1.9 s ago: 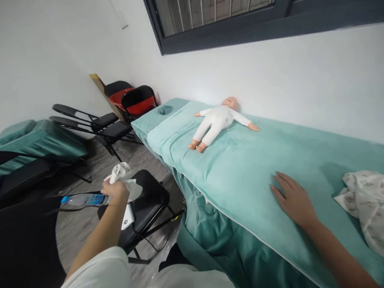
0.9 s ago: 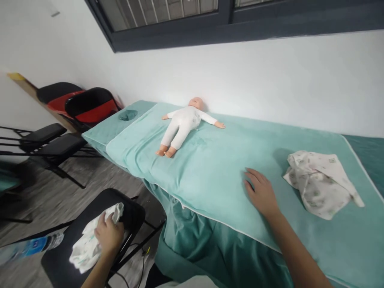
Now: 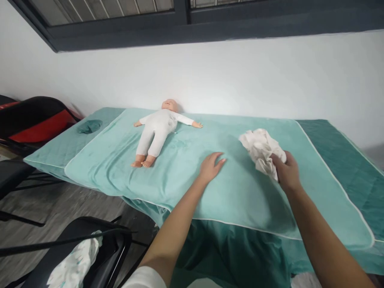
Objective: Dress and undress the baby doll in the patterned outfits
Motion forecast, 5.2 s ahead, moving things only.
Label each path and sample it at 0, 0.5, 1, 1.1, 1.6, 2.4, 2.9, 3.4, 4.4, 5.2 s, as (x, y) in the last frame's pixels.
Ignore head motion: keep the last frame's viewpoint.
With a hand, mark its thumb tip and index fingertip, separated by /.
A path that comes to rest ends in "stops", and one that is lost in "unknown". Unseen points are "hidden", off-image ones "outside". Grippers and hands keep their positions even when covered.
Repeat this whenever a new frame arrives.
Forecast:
patterned baby shirt: (262, 150) (220, 155) (224, 151) (224, 151) (232, 149) (224, 151) (232, 149) (233, 153) (232, 213) (234, 180)
patterned baby pants: hidden (216, 145) (217, 143) (216, 143) (218, 144) (234, 135) (349, 140) (316, 164) (318, 169) (318, 169)
left hand: (224, 160)/(223, 155) (215, 155)/(210, 148) (214, 156)/(214, 154) (214, 156)/(214, 155) (207, 153)/(206, 152) (210, 148)/(209, 152) (209, 147)/(209, 150) (210, 143)/(207, 144) (224, 152)/(232, 137) (202, 139)/(212, 133)
right hand: (269, 155)/(271, 155) (238, 153)/(238, 149) (220, 165)/(226, 149) (220, 166)/(224, 152) (256, 144)/(255, 144) (236, 141)/(236, 137) (333, 151)/(355, 138) (309, 173)/(327, 161) (232, 146)/(214, 146) (265, 138)/(253, 137)

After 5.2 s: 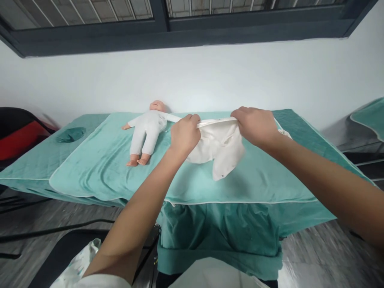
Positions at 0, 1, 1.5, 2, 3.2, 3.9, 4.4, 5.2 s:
patterned baby shirt: (218, 144) (215, 151) (213, 155) (212, 145) stops
left hand: (192, 128)/(200, 123) (182, 136)/(182, 130) (199, 142)/(197, 142) (199, 135)/(195, 125) (205, 141)/(200, 136) (202, 152)/(200, 157) stops
right hand: (241, 121)/(233, 123) (239, 134)/(235, 129) (218, 142)/(224, 137) (217, 135)/(221, 125) (215, 140)/(218, 134) (225, 153)/(228, 158) (226, 153)/(228, 159) (260, 132)/(261, 129)

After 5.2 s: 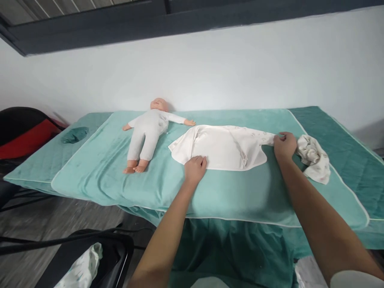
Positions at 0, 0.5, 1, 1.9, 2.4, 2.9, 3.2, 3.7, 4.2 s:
left hand: (204, 158)/(203, 165) (204, 158)/(203, 166) (179, 152)/(177, 147) (180, 149)/(181, 145) (178, 150)/(177, 146) (178, 150)/(178, 147) (177, 150)/(178, 148) (150, 144)/(147, 136) (137, 130)/(144, 137)
right hand: (277, 137)/(279, 133) (259, 144)/(260, 139) (260, 162)/(262, 155) (255, 172)/(251, 163) (202, 139)/(200, 134) (197, 137)/(201, 130) (205, 142)/(209, 134) (201, 149)/(205, 140) (163, 111)/(171, 110)

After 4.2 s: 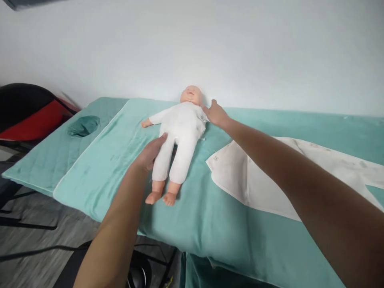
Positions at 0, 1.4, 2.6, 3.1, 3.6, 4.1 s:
baby doll: (182, 128) (303, 167) (314, 166) (308, 163) (305, 160) (316, 168)
patterned baby shirt: (270, 182) (270, 182) (255, 174) (255, 176) (259, 179) (254, 173)
left hand: (168, 133)/(175, 142) (283, 165)/(280, 171) (233, 146)/(232, 145) (244, 148)/(244, 151) (250, 149)/(251, 151) (241, 150)/(234, 149)
right hand: (202, 106)/(210, 104) (301, 124)/(302, 112) (259, 151)/(262, 147) (254, 152)/(259, 147) (251, 149)/(254, 139) (330, 139)/(331, 125)

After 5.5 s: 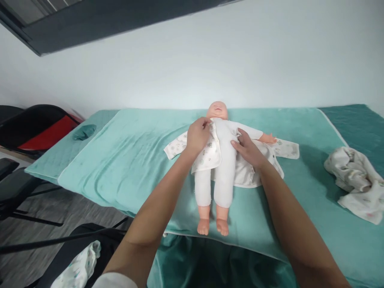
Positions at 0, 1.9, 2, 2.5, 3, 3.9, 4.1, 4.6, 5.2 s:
baby doll: (221, 150) (213, 150) (214, 150) (207, 153) stops
patterned baby shirt: (210, 152) (250, 150) (247, 151) (219, 145) (211, 144) (217, 146) stops
left hand: (208, 124)/(213, 124) (240, 131)/(244, 124) (245, 131)/(247, 127) (209, 121)/(212, 119) (191, 167)/(192, 160) (173, 159)/(165, 149) (168, 154)/(171, 144) (164, 152)/(168, 141) (167, 148)/(168, 141)
right hand: (230, 142)/(236, 129) (270, 125)/(255, 128) (254, 134)/(250, 130) (232, 147)/(228, 142) (227, 174)/(230, 150) (274, 151)/(283, 147) (272, 145)/(278, 141) (280, 137)/(285, 132) (252, 145)/(251, 139)

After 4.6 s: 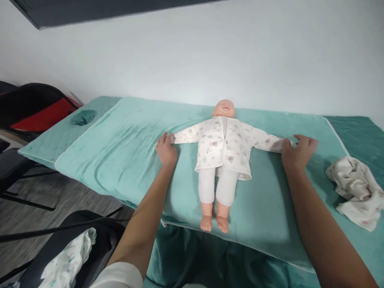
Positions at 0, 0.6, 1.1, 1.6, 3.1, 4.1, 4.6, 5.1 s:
patterned baby shirt: (224, 144) (223, 144) (223, 143) (223, 144) (224, 134) (224, 134) (224, 134) hidden
patterned baby pants: (356, 190) (356, 190) (356, 190) (356, 190) (356, 190) (233, 186) (203, 191) (204, 183)
left hand: (168, 146)/(173, 135) (172, 141)/(173, 135) (169, 144)/(171, 134) (199, 141)/(203, 143) (177, 139)/(169, 131) (227, 241)/(218, 189) (179, 194)/(176, 184) (157, 177)/(144, 172)
right hand: (285, 141)/(291, 137) (259, 146)/(259, 141) (265, 145)/(262, 151) (251, 143)/(246, 140) (295, 167)/(307, 161) (230, 218)/(232, 191) (179, 241)/(181, 185) (213, 209)/(189, 180)

